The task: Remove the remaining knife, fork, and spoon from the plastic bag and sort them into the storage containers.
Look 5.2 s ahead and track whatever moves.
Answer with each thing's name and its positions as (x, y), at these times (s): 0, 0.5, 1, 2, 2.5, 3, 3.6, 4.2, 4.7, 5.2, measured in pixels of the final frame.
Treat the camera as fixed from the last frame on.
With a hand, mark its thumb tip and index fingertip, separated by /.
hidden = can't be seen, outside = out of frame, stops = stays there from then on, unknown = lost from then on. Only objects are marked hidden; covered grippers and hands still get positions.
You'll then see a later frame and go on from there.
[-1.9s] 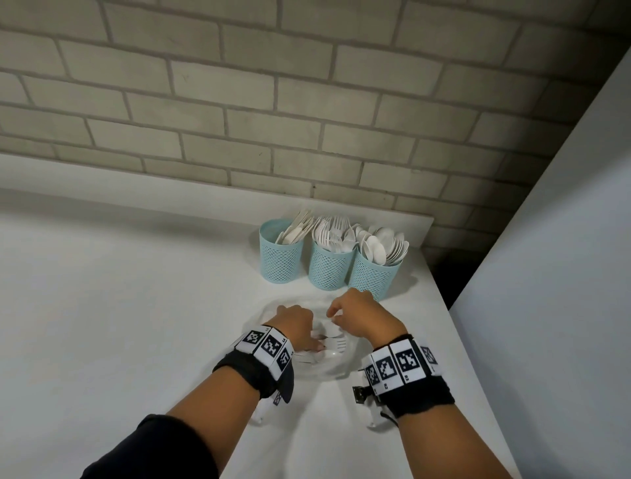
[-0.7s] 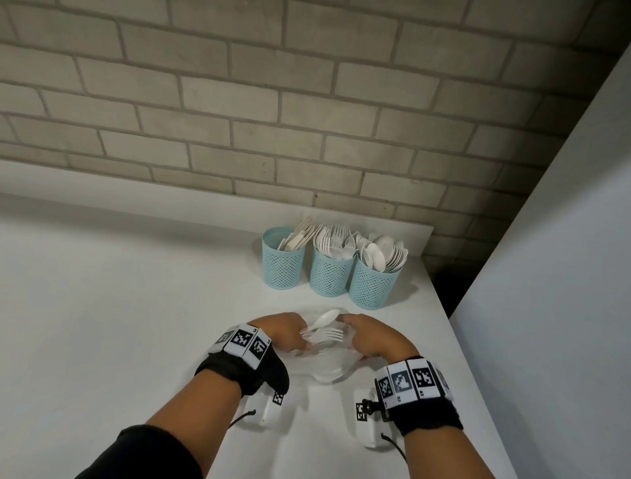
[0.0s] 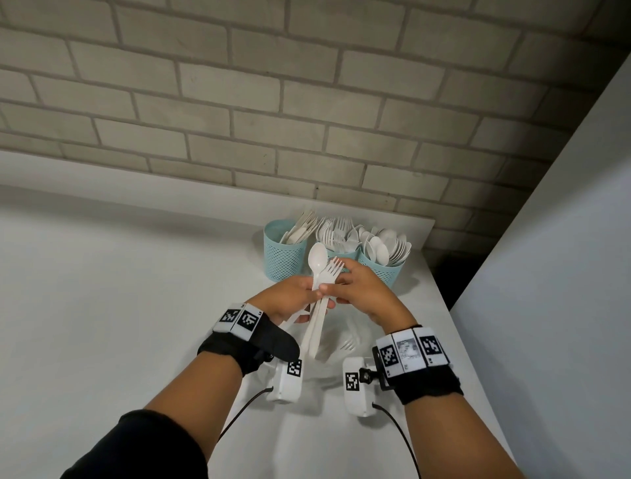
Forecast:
clear plastic bag: (327, 356) (327, 356) (327, 356) (327, 356) (327, 356) (327, 356) (327, 356) (327, 356) (325, 355) (317, 342)
pair of white plastic knives: (317, 314) (321, 303) (329, 237) hidden hidden hidden hidden hidden hidden hidden
white plastic spoon: (314, 284) (304, 277) (292, 276) (286, 257) (311, 262) (408, 204) hidden hidden hidden hidden
white plastic fork: (324, 290) (305, 291) (288, 284) (280, 269) (300, 272) (318, 265) (329, 268) (382, 207) hidden hidden
left hand: (328, 292)/(339, 289) (314, 287)/(322, 285) (298, 273)/(309, 280) (284, 255)/(300, 260) (307, 263)/(322, 271) (321, 264)/(336, 271) (332, 264)/(348, 269) (332, 326)/(319, 323) (333, 367)/(315, 344) (316, 351)/(314, 329)
right hand: (319, 289)/(325, 264) (316, 282)/(322, 266) (333, 214)/(336, 204) (301, 214)/(290, 213) (319, 242)/(311, 229) (446, 177)/(440, 168) (383, 224)/(392, 208) (401, 179)/(404, 172) (333, 225)/(331, 230) (326, 303)/(324, 307)

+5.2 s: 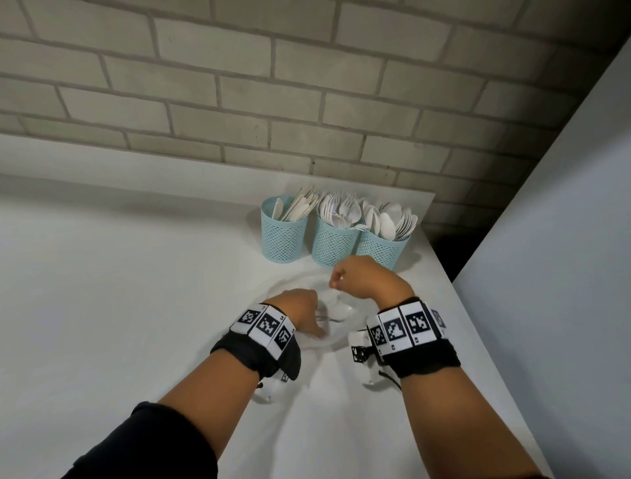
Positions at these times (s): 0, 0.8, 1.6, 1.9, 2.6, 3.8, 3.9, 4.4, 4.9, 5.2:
clear plastic bag: (329, 321) (326, 314) (332, 315) (331, 314) (331, 304) stops
white plastic spoon: hidden hidden (325, 297) (320, 288) (314, 254) (307, 232) (305, 232) (331, 232) (414, 183) (384, 226)
white plastic fork: hidden hidden hidden (322, 295) (323, 271) (347, 191) (342, 204) hidden hidden hidden
left hand: (325, 331)/(320, 309) (316, 316)/(303, 314) (317, 305)/(305, 299) (314, 302)/(308, 309) (328, 261)/(335, 265) (307, 212)/(330, 230) (307, 221)/(328, 230) (334, 229)/(346, 234) (333, 312)/(316, 296) (328, 316)/(312, 298)
right hand: (332, 281)/(330, 286) (363, 304)/(343, 277) (360, 313)/(347, 272) (367, 316)/(347, 273) (331, 249)/(339, 235) (352, 176)/(353, 175) (344, 192)/(344, 195) (324, 214)/(326, 194) (440, 148)/(440, 144) (391, 218)/(384, 212)

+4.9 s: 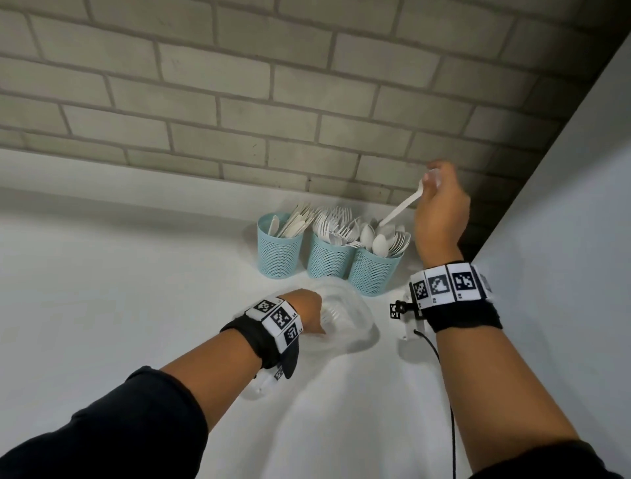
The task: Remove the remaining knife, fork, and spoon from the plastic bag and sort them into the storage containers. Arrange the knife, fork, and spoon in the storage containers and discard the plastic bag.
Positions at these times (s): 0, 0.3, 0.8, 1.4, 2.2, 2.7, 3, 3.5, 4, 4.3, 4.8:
clear plastic bag: (335, 321) (335, 321) (329, 334) (318, 324) (312, 318) (312, 318) (312, 318) (312, 318) (293, 321) (303, 322) (311, 319)
white plastic spoon: (406, 202) (378, 243) hidden hidden hidden hidden hidden hidden hidden hidden hidden
white plastic fork: (328, 317) (328, 317) (324, 319) (315, 307) (325, 283) (370, 198) (351, 210) hidden hidden hidden hidden
white plastic knife: hidden hidden hidden (313, 300) (302, 284) (301, 250) (297, 236) (244, 177) (269, 202) hidden hidden
left hand: (328, 329)/(311, 313) (323, 333)/(307, 314) (318, 329)/(299, 329) (314, 315)/(305, 318) (313, 293)/(323, 297) (304, 248)/(321, 249) (303, 240)/(315, 224) (242, 162)/(249, 150) (273, 196)/(282, 198) (294, 205)/(274, 198) (296, 250)/(253, 208)
right hand: (431, 170)/(431, 166) (385, 235)/(378, 229) (330, 300)/(317, 293) (340, 337)/(334, 283) (331, 281)/(335, 278) (404, 173)/(395, 169) (364, 188)/(358, 184) (333, 222)/(321, 212) (279, 349)/(281, 342) (317, 359)/(291, 320) (304, 312)/(297, 283)

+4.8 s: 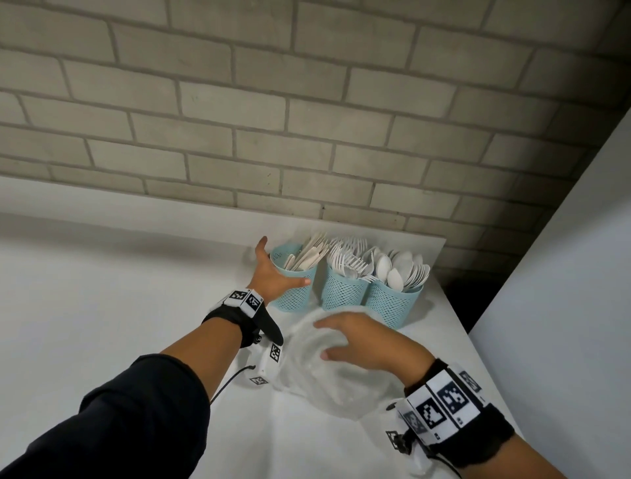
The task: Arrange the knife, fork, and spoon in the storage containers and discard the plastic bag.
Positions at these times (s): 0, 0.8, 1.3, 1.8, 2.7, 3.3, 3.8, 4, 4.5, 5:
clear plastic bag: (327, 367) (302, 366) stops
teal knife cup: (293, 283) (280, 303) (281, 292) (278, 297) (281, 295) (283, 291) (281, 286) (283, 287) (282, 291) (288, 284)
bunch of white plastic knives: (309, 255) (273, 252) (291, 248) (277, 249) (278, 249) (287, 250) (288, 245) (282, 248) (279, 248) (285, 251)
left hand: (309, 282)/(266, 238) (299, 300)/(284, 264) (301, 299)/(285, 268) (302, 297)/(284, 258) (302, 297)/(285, 262) (299, 295)/(282, 266) (301, 291)/(284, 263) (301, 292)/(285, 254) (298, 292)/(277, 258) (317, 287)/(298, 295)
right hand: (319, 353)/(311, 319) (246, 267)/(294, 228) (278, 248)/(286, 234) (257, 248)/(309, 216) (258, 248)/(307, 215) (272, 234)/(298, 220) (278, 234)/(295, 222) (266, 234)/(302, 209) (294, 247)/(294, 226) (370, 285)/(364, 291)

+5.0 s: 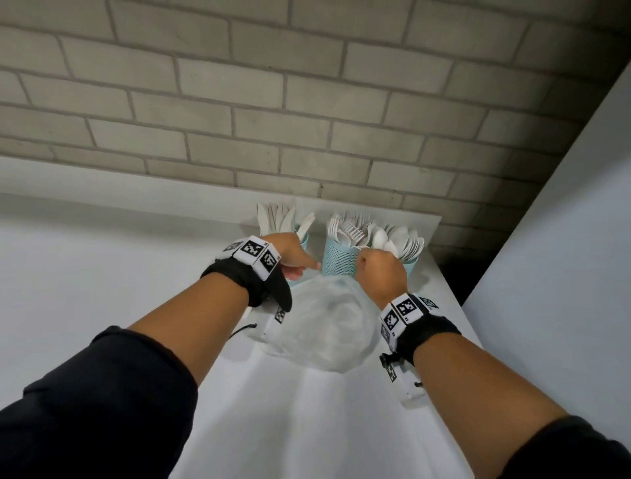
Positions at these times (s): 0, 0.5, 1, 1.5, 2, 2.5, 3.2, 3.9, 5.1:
teal fork cup: (340, 259) (351, 260) (351, 264) (345, 273) (338, 275) (342, 278) (340, 277) (343, 274) (345, 269)
bunch of white plastic forks: (349, 230) (349, 230) (352, 231) (347, 239) (333, 227) (341, 237) (328, 229) (339, 236) (341, 228)
left hand: (315, 259)/(297, 265) (359, 270)/(326, 243) (368, 260)/(345, 237) (342, 262)/(334, 238) (351, 278)/(337, 243) (350, 277)/(326, 234) (345, 275)/(336, 254) (354, 279)/(329, 228) (355, 270)/(323, 228)
right hand: (366, 257)/(361, 263) (367, 263)/(368, 245) (356, 239)/(361, 242) (334, 255)/(378, 225) (315, 240)/(326, 213) (328, 226)/(380, 190) (311, 245)/(324, 203) (328, 220)/(354, 197) (331, 229)/(352, 201)

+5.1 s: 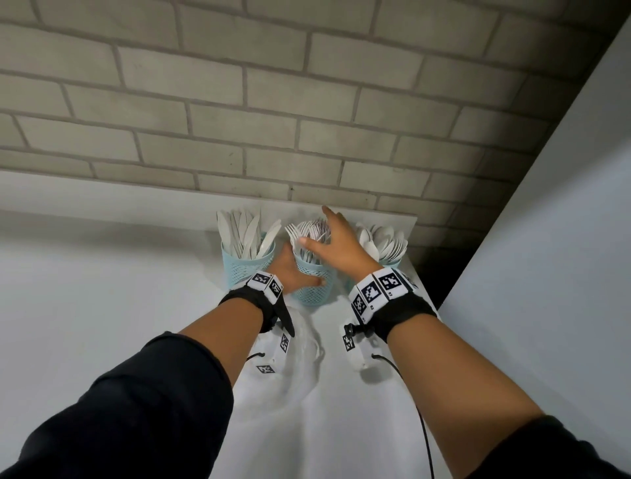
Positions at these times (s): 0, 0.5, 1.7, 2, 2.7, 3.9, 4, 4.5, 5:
teal spoon cup: (383, 267) (372, 280) (376, 292) (375, 295) (377, 295) (374, 292) stops
bunch of white plastic spoons: (384, 242) (380, 241) (375, 247) (366, 241) (364, 245) (371, 250) (379, 247) (381, 245) (369, 250)
left hand: (326, 281)/(292, 235) (343, 281)/(326, 289) (396, 293)/(373, 267) (394, 290)/(364, 260) (392, 290)/(359, 252) stops
right hand: (298, 238)/(321, 206) (361, 241)/(414, 211) (357, 258)/(408, 209) (351, 251)/(364, 236) (351, 247)/(354, 232) (356, 244)/(376, 212) (360, 244)/(401, 210) (374, 231)/(389, 217) (359, 238)/(367, 225)

